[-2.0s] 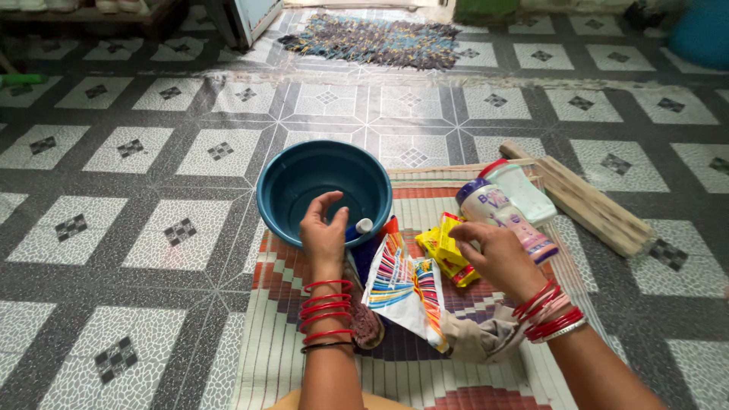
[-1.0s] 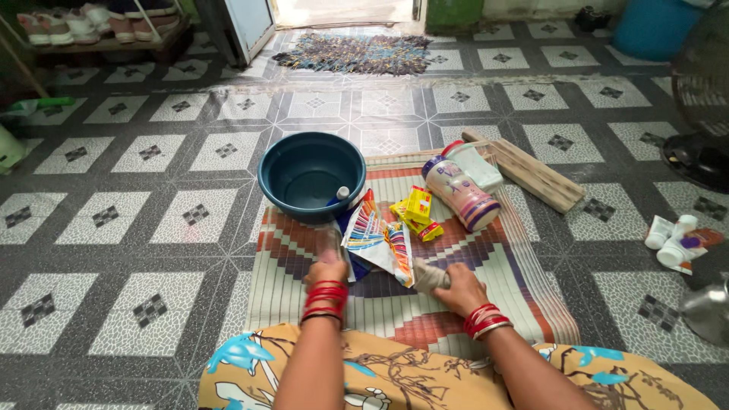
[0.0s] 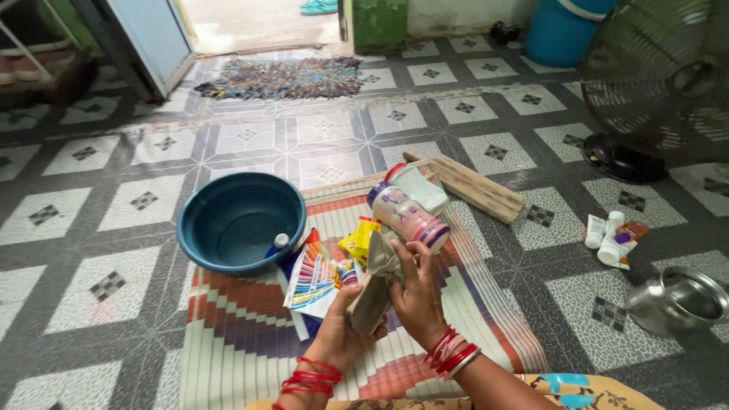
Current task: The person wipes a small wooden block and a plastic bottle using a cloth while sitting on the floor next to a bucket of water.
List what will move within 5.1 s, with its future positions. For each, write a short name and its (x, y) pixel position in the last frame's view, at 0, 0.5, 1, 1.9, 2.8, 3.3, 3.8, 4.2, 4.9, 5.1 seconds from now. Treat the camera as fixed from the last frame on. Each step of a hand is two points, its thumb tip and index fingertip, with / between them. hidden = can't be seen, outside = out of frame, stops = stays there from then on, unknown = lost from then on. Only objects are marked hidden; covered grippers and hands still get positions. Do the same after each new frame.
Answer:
wooden scrub brush with pink bristles: (371, 296) (389, 244) (375, 245) (400, 260) (397, 250) (415, 247) (381, 253) (369, 260) (406, 260) (397, 245)
beige cloth: (383, 256) (378, 263) (356, 276) (419, 230) (410, 283) (427, 282) (406, 245) (390, 257) (443, 239) (385, 272)
left hand: (355, 285)/(378, 287) (364, 256)/(384, 256) (350, 254)/(373, 253) (378, 264)/(394, 269) (395, 271)/(396, 247) (374, 245)/(380, 231) (378, 263)/(363, 236) (377, 270)/(361, 244) (387, 264)/(406, 260) (373, 263)/(388, 258)
right hand: (391, 275)/(395, 240) (390, 270)/(379, 246) (372, 295)/(363, 267) (431, 243)/(424, 220) (415, 254)/(410, 255) (416, 255)/(414, 237) (399, 279)/(407, 231) (401, 287)/(401, 237) (434, 260)/(440, 222) (396, 296)/(384, 251)

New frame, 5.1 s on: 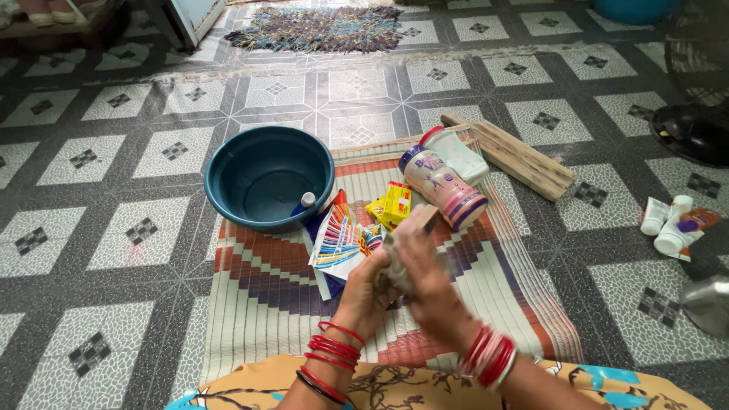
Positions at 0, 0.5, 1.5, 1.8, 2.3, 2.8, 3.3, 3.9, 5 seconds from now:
wooden scrub brush with pink bristles: (412, 233) (397, 253) (392, 244) (393, 268) (411, 256) (392, 258) (387, 253) (382, 259) (380, 246)
beige cloth: (398, 264) (390, 280) (384, 270) (408, 257) (441, 269) (410, 277) (384, 264) (393, 256) (452, 260)
left hand: (383, 251)/(399, 245) (374, 263)/(389, 264) (368, 258)/(383, 256) (388, 264)/(395, 264) (398, 267)/(403, 264) (391, 265)/(392, 259) (366, 266)/(382, 259) (377, 266)/(386, 259) (389, 271)/(352, 209)
right hand: (408, 288)/(397, 239) (409, 306)/(400, 257) (407, 289)/(388, 244) (420, 270)/(406, 230) (444, 249)/(439, 234) (415, 263)/(401, 253) (389, 270)/(387, 236) (399, 270)/(396, 233) (431, 243)/(462, 217)

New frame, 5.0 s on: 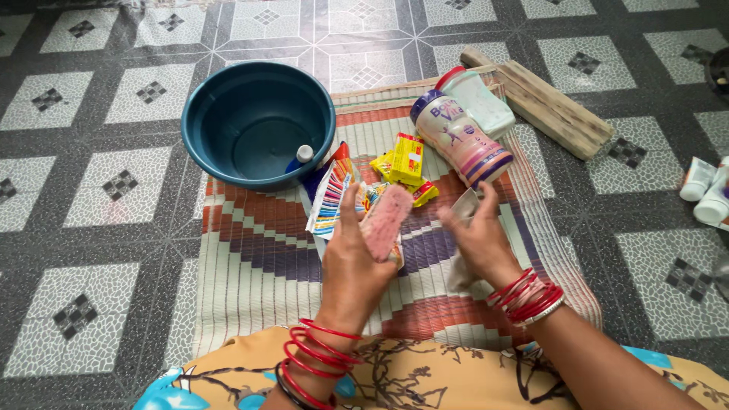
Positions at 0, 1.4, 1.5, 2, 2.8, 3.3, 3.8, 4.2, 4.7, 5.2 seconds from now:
wooden scrub brush with pink bristles: (385, 222) (417, 251) (416, 252) (418, 259) (422, 254) (423, 254) (407, 257) (409, 256) (421, 236) (434, 230)
beige cloth: (462, 233) (438, 240) (444, 243) (424, 249) (431, 238) (465, 299) (415, 234) (423, 229) (458, 268) (452, 270)
left hand: (395, 250)/(353, 179) (406, 260)/(430, 219) (398, 283)/(404, 213) (411, 275)/(411, 209) (411, 270)/(409, 205) (414, 276)/(393, 198) (420, 261)/(356, 214) (426, 262)/(369, 210) (391, 232)/(396, 228) (391, 229)/(411, 228)
right hand: (441, 215)/(476, 185) (440, 253)/(431, 224) (449, 255)/(438, 231) (430, 272)/(416, 237) (439, 260)/(425, 233) (457, 252)/(439, 230) (433, 266)/(411, 237) (439, 263)/(423, 237) (465, 224)/(457, 210) (473, 199)/(454, 198)

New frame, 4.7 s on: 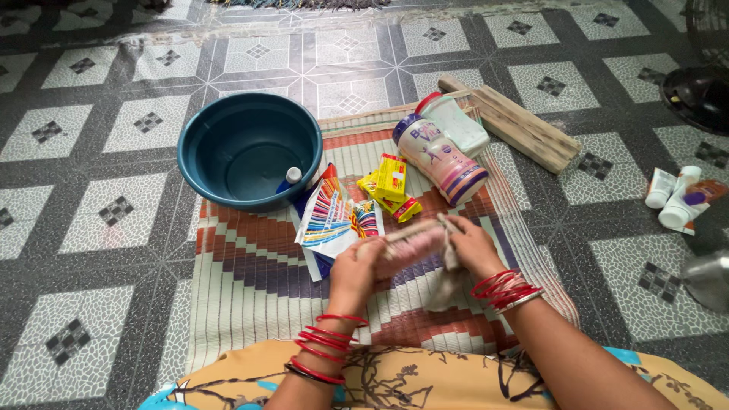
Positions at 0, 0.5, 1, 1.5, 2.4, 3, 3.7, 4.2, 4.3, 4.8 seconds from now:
wooden scrub brush with pink bristles: (408, 245) (420, 238) (404, 241) (403, 258) (409, 221) (398, 232) (404, 228) (404, 233) (407, 236) (403, 228)
beige cloth: (447, 277) (439, 277) (440, 253) (429, 230) (423, 258) (419, 218) (446, 220) (440, 216) (436, 221) (434, 214)
left hand: (378, 241)/(384, 238) (378, 237)/(398, 238) (381, 241)/(395, 244) (385, 251)/(390, 257) (401, 232)/(374, 213) (418, 256)/(400, 203) (415, 262)/(382, 212) (416, 271)/(390, 214) (422, 275)/(399, 216) (415, 261)/(388, 205)
right hand: (452, 234)/(444, 220) (455, 208)/(438, 208) (441, 230)/(441, 219) (428, 245)/(426, 231) (436, 235)/(424, 221) (406, 260)/(407, 208) (449, 249)/(442, 198) (449, 248)/(433, 201) (449, 247)/(421, 206) (448, 246)/(428, 199)

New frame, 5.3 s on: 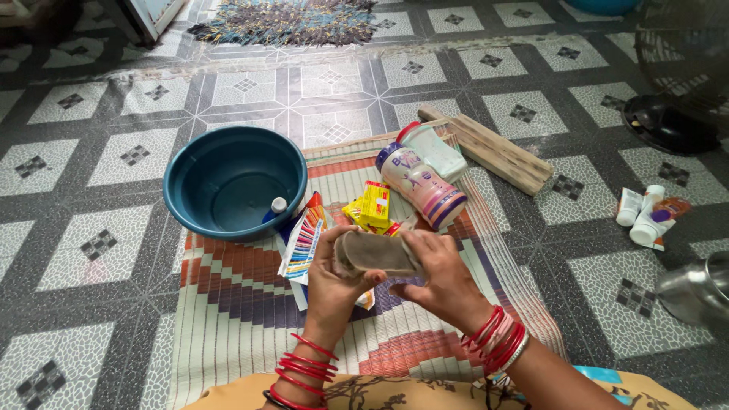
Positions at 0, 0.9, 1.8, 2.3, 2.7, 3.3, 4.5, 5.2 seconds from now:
wooden scrub brush with pink bristles: (377, 253) (365, 260) (382, 272) (374, 266) (402, 280) (401, 251) stops
beige cloth: (411, 251) (420, 260) (404, 266) (392, 283) (429, 304) (437, 266) (386, 269) (386, 275)
left hand: (385, 277)/(356, 229) (357, 257)/(377, 264) (370, 263)/(393, 273) (364, 259)/(387, 261) (403, 293)/(399, 298) (346, 251)/(392, 257) (394, 299)/(367, 228) (391, 297)/(369, 228)
right hand: (395, 293)/(404, 231) (417, 245)/(416, 228) (402, 271)/(402, 256) (388, 290)/(387, 272) (439, 228)/(418, 236) (458, 213)/(427, 209) (394, 284)/(391, 266) (392, 281)/(387, 267)

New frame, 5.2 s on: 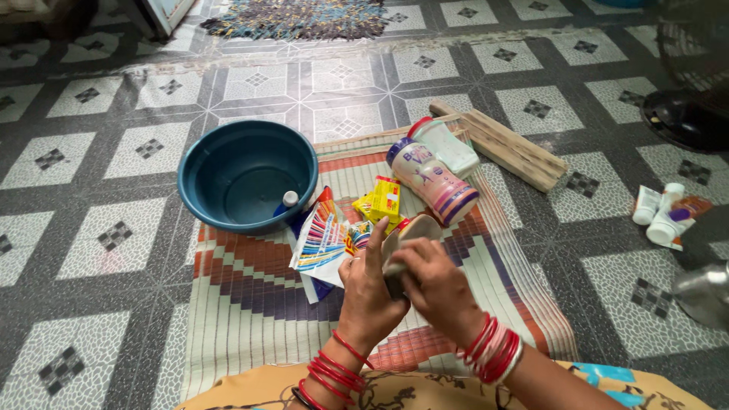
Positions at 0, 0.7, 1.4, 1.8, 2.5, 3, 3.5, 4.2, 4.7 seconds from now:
wooden scrub brush with pink bristles: (410, 245) (401, 253) (406, 261) (403, 247) (413, 264) (413, 237) (370, 250) (377, 277) (393, 285)
beige cloth: (396, 266) (394, 256) (447, 228) (395, 272) (441, 230) (459, 260) (423, 263) (413, 287) (425, 281)
left hand: (401, 289)/(381, 219) (398, 281)/(359, 236) (395, 289)/(361, 224) (404, 290)/(375, 215) (405, 304)/(379, 214) (383, 265)/(359, 205) (328, 234)/(349, 223) (348, 247)/(380, 233) (360, 246)/(391, 233)
right hand: (402, 273)/(398, 259) (408, 265)/(406, 250) (455, 234)/(451, 225) (403, 276)/(395, 268) (443, 235)/(437, 228) (455, 227)/(455, 205) (398, 280)/(411, 255) (407, 261)/(399, 263) (419, 247)/(404, 246)

